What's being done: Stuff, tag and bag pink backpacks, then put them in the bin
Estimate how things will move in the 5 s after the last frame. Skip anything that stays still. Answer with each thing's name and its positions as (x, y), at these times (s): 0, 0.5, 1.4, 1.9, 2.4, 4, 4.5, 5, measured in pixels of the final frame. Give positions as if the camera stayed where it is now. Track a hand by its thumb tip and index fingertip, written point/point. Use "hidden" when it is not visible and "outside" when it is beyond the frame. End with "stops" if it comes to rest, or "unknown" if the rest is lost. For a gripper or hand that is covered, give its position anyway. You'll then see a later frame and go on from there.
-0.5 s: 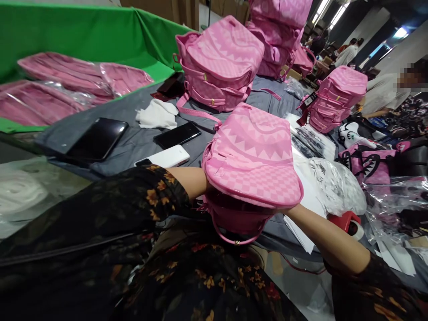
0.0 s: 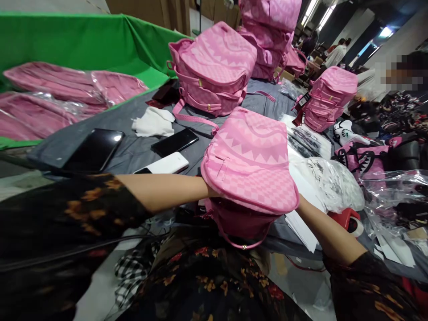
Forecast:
pink patterned backpack: hidden (248, 173) (249, 166) (249, 160) (254, 165) (255, 161) (261, 160) (264, 156)

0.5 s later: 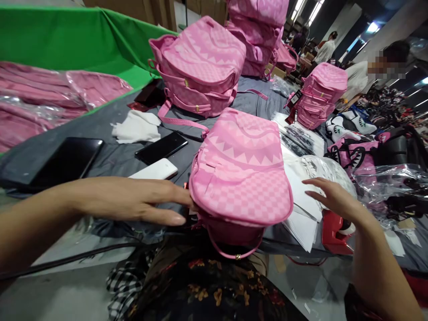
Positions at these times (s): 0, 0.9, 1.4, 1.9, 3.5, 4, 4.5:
pink patterned backpack: (241, 178) (243, 170) (243, 162) (248, 167) (249, 163) (255, 163) (257, 159)
left hand: (181, 166)/(185, 173) (204, 151)/(205, 156) (196, 166)/(189, 173) (239, 204)/(236, 211) (268, 221)/(264, 215) (286, 216)/(278, 215) (270, 220)/(259, 220)
right hand: (300, 192)/(294, 185) (207, 206)/(204, 206) (197, 155)/(198, 154) (210, 143)/(214, 143) (269, 215)/(268, 207) unknown

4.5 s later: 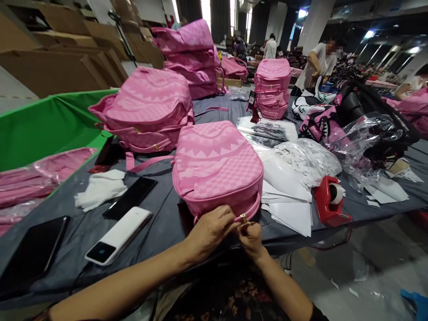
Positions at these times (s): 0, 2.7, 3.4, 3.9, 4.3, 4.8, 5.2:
pink patterned backpack: (218, 169) (183, 184) stops
red and black hang tags: (187, 217) (187, 217) (187, 217) (248, 227) (234, 254) (244, 260) (251, 265)
translucent white paper sleeve: hidden (291, 218) (254, 274) (271, 299) (275, 284) (232, 227) (220, 236)
right hand: (235, 227)/(235, 234) (281, 208)/(284, 213) (252, 251)/(251, 248) (267, 283)/(271, 296) (258, 242)/(265, 249) (229, 215)/(231, 220) unknown

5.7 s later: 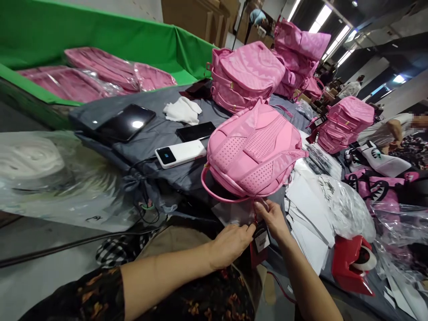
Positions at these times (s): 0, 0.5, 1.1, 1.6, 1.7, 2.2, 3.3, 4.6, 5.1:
red and black hang tags: (260, 243) (266, 237) (260, 237) (253, 242) (250, 238) (239, 242) (243, 239) (248, 241) (239, 240)
translucent white paper sleeve: (234, 214) (250, 228) (247, 223) (255, 215) (252, 215) (247, 214) hidden (260, 220) (253, 252)
left hand: (251, 239)/(254, 233) (249, 214)/(246, 219) (248, 209)/(245, 203) unknown
right hand: (254, 202)/(252, 207) (253, 202)/(249, 200) (261, 200)/(261, 210) (262, 201)/(260, 201) (259, 202)/(256, 200) (250, 213)/(250, 199) (255, 207)/(251, 207) (262, 219)/(258, 208) (254, 267)/(256, 266)

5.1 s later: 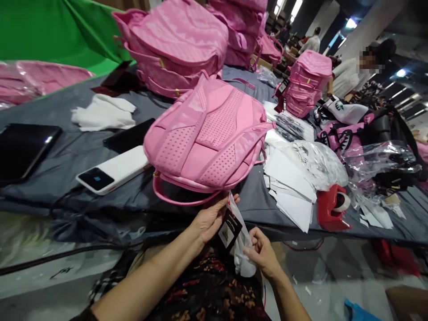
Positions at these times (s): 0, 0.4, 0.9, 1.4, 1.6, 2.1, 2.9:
red and black hang tags: (228, 232) (231, 231) (234, 231) (235, 231) (235, 228) (233, 223) (232, 225)
translucent white paper sleeve: (241, 239) (253, 246) (255, 246) (257, 244) (257, 243) (249, 244) (252, 239)
right hand: (245, 252)/(250, 248) (327, 240)/(325, 243) (348, 216)/(345, 225) (319, 210)/(316, 223) (259, 203)/(260, 210) (235, 193)/(233, 193) (237, 191)/(236, 195)

